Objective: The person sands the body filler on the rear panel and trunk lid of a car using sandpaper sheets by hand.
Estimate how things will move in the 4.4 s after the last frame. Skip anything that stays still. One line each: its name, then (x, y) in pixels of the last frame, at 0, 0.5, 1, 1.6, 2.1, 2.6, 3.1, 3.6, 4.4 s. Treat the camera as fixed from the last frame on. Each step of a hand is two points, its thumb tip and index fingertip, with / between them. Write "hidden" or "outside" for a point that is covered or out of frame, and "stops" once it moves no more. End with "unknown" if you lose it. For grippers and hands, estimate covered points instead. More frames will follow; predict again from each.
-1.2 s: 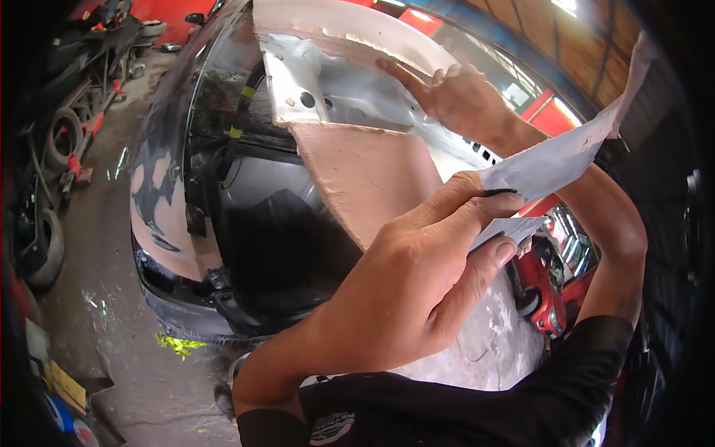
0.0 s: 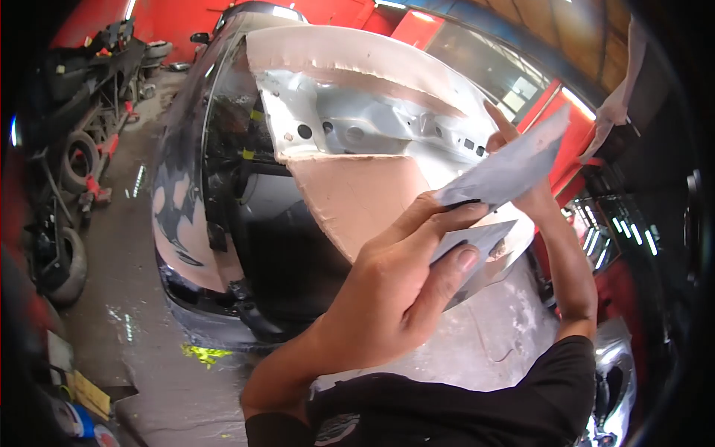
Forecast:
large metal filler spreader: (512, 168) (426, 95) (426, 106) (345, 168) (323, 185) (386, 176) (381, 175) (458, 211) (466, 170)
metal spreader with filler blob: (478, 248) (435, 230) (419, 230) (358, 293) (356, 296) (384, 286) (381, 290) (441, 308) (444, 307)
left hand: (467, 255)/(477, 215) (423, 195)/(395, 161) (426, 181)/(384, 148) (339, 280)/(321, 232) (312, 278)/(331, 255) (343, 249)/(367, 232) (351, 257)/(364, 234) (436, 283)/(434, 266) (439, 288)/(430, 275)
right hand: (491, 155)/(489, 109) (517, 239)/(532, 193) (505, 275)/(536, 214) (452, 310)/(460, 258) (449, 311)/(458, 267) (429, 297)/(418, 272) (445, 305)/(433, 299) (473, 228)/(462, 208) (474, 184)/(467, 170)

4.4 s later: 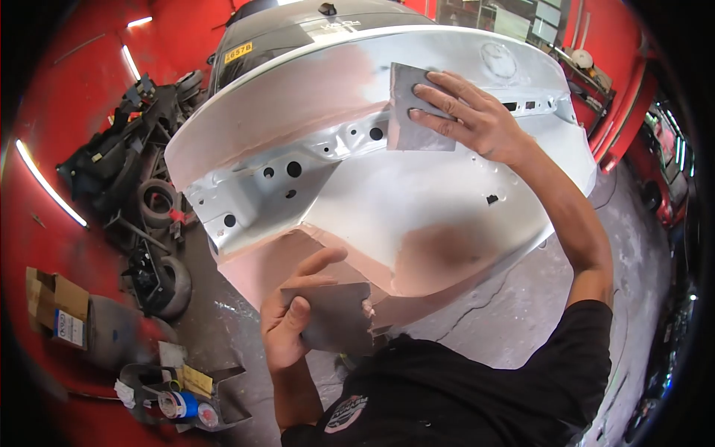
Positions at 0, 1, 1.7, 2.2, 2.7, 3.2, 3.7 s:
large metal filler spreader: (421, 108) (304, 132) (250, 147) (218, 152) (194, 158) (69, 243) (502, 236)
metal spreader with filler blob: (333, 318) (331, 323) (321, 328) (327, 327) (327, 325) (329, 326) (326, 313)
left hand: (301, 303)/(333, 278) (296, 306)/(334, 280) (298, 309)/(340, 287) (302, 303)/(344, 288) (306, 304)/(340, 280) (310, 298)/(345, 283) (295, 281)/(326, 266)
right hand: (448, 121)/(416, 110) (339, 141)/(298, 139) (283, 152)/(248, 154) (246, 157)/(216, 160) (215, 162)/(200, 165) (94, 205)/(78, 216) (510, 269)/(528, 224)

